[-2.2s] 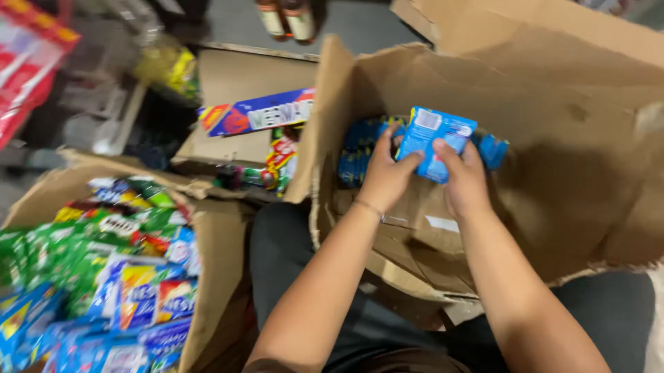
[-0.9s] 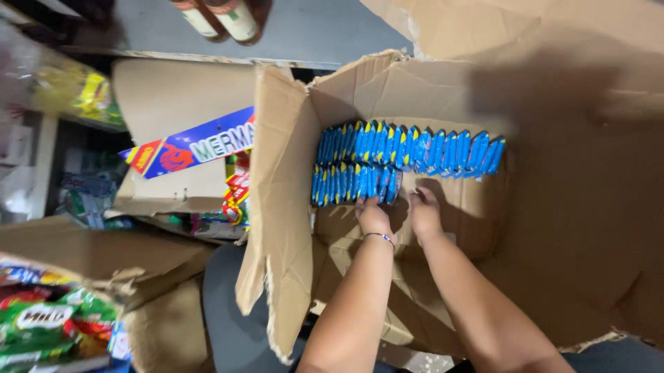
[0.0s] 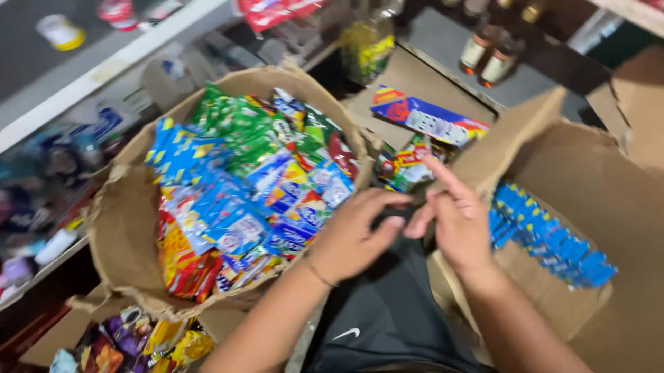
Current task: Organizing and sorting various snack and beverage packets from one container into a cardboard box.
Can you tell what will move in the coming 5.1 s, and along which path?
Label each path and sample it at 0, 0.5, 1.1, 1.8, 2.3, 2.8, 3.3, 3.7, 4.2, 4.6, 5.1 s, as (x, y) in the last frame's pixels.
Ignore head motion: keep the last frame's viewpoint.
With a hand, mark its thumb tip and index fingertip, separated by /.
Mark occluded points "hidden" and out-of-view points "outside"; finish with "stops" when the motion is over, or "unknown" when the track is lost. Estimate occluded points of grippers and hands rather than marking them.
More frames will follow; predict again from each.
stack of Nestea sachets: (290, 190) (290, 190) (326, 173) (312, 191) (322, 178) (335, 185) (384, 180) (505, 221) (537, 280) (548, 284) (548, 261)
left hand: (399, 225)/(405, 200) (299, 222)/(295, 218) (276, 208)/(268, 199) (283, 193)/(278, 195) (279, 199)/(276, 173) (285, 197)/(278, 193) (388, 200)/(364, 153) (525, 221)/(517, 175) (548, 257)/(530, 258) (531, 253)/(517, 261) (525, 231)/(520, 237)
right hand: (436, 190)/(425, 157) (320, 197)/(313, 180) (338, 167)/(332, 156) (319, 178)/(319, 168) (310, 180)/(313, 158) (335, 180)/(332, 163) (393, 175)/(420, 140) (522, 223)/(597, 189) (565, 265)/(578, 262) (571, 261)/(597, 273) (559, 231)/(578, 240)

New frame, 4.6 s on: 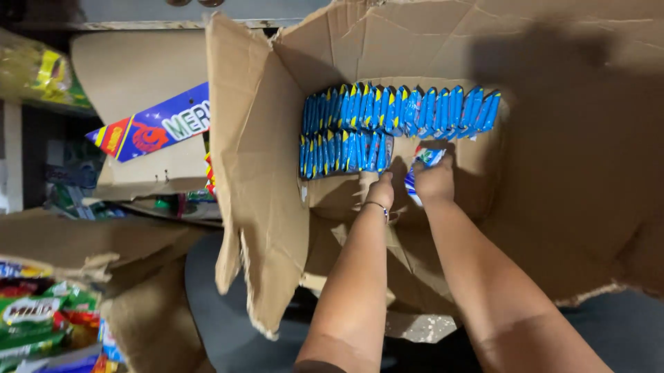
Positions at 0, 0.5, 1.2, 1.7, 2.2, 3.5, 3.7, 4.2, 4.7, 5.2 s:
stack of Nestea sachets: (422, 173) (408, 155) (402, 157) (379, 155) stops
stack of Nestea sachets: outside outside outside outside outside outside outside outside (307, 279) (449, 158)
left hand: (389, 172)/(388, 181) (368, 162)/(371, 163) (353, 158)/(377, 158) (397, 180)/(403, 172) outside outside outside outside (293, 354)/(231, 282) (440, 175)/(418, 157)
right hand: (416, 162)/(440, 153) (386, 149)/(406, 136) (429, 142)/(427, 144) (409, 155)/(397, 153) outside outside outside outside (307, 314)/(306, 242) (447, 160)/(464, 149)

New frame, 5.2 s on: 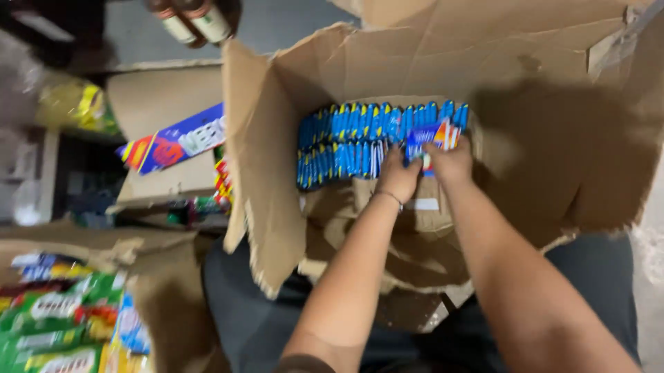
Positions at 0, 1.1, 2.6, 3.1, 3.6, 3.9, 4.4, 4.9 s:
stack of Nestea sachets: (431, 145) (411, 147) (382, 148) stops
stack of blue Bear Brand sachets: (131, 323) hidden (143, 300) (70, 290) (104, 293) (105, 301) (122, 260) (263, 187)
left hand: (419, 159)/(400, 144) (399, 148)/(413, 150) (96, 345)/(74, 343) outside outside outside outside/(38, 338) (205, 265)/(172, 221)
right hand: (427, 146)/(443, 135) (432, 140)/(430, 141) (105, 347)/(64, 326) outside (2, 350)/(7, 330) outside/(0, 334) outside (205, 240)/(207, 148)

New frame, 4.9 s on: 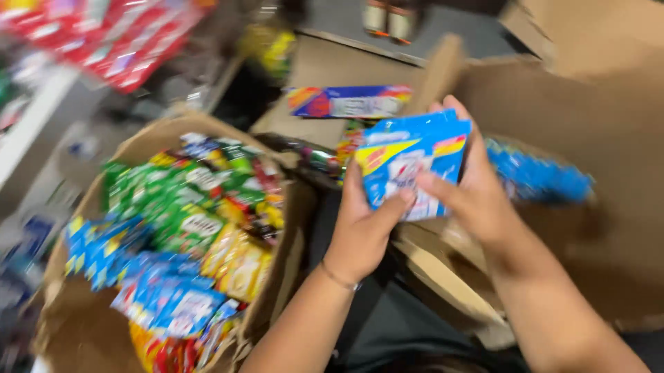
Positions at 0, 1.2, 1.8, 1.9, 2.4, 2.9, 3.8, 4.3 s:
stack of blue Bear Brand sachets: (413, 168) (610, 218) (613, 208) (615, 203) (583, 196) stops
stack of blue Bear Brand sachets: (178, 295) (178, 295) (178, 295) (178, 295) (178, 295) (178, 295) (210, 268) (208, 233)
left hand: (409, 192)/(387, 148) (597, 206)/(585, 218) (620, 175)/(628, 182) (611, 180)/(607, 185) (546, 170)/(557, 168) (363, 192)/(356, 160) (167, 308)/(155, 308) (166, 300)/(158, 294)
right hand: (424, 171)/(449, 103) (633, 190)/outside (663, 203)/outside (657, 204)/outside (577, 169)/(575, 164) (359, 179)/(353, 170) (200, 291)/(201, 280) (145, 260)/(143, 242)

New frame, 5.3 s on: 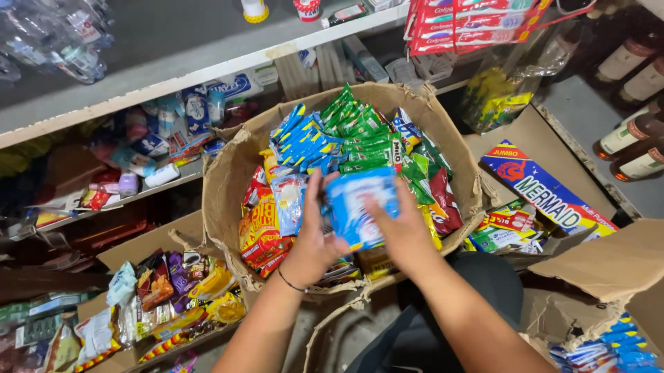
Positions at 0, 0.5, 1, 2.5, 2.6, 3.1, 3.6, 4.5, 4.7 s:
stack of blue Bear Brand sachets: (362, 207) (377, 201) (405, 195) outside outside outside outside outside outside
left hand: (350, 230)/(316, 168) (333, 197)/(348, 182) (382, 258)/(374, 211) outside outside outside outside outside outside
right hand: (367, 202)/(382, 179) (381, 193)/(391, 165) (406, 192)/(412, 158) outside outside outside outside outside outside

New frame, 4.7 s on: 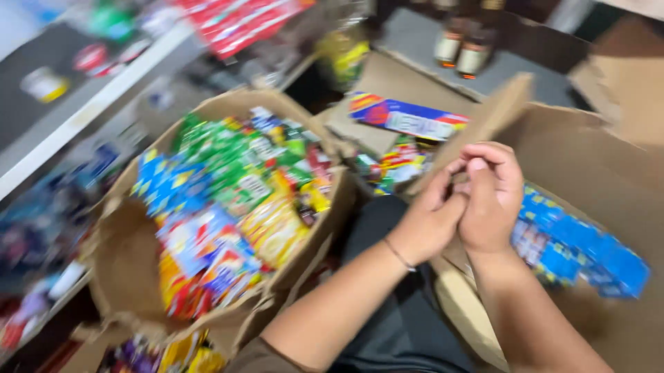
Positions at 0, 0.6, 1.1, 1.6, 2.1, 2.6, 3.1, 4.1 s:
stack of green Milo sachets: (244, 191) (235, 202) (248, 212) (249, 190) (240, 217) (237, 221) (242, 228) (217, 224)
left hand: (468, 188)/(472, 157) (246, 213)/(226, 191) (238, 225)/(229, 216) (228, 232)/(228, 223) (232, 235)/(225, 217) (246, 248)/(240, 238) (207, 248)/(212, 222) (202, 264)/(182, 222)
right hand: (478, 160)/(472, 153) (276, 234)/(274, 222) (249, 222)/(255, 182) (230, 178)/(230, 168) (248, 204)/(260, 174) (215, 222)/(216, 205) (247, 222)/(248, 205) (218, 242)/(219, 210)

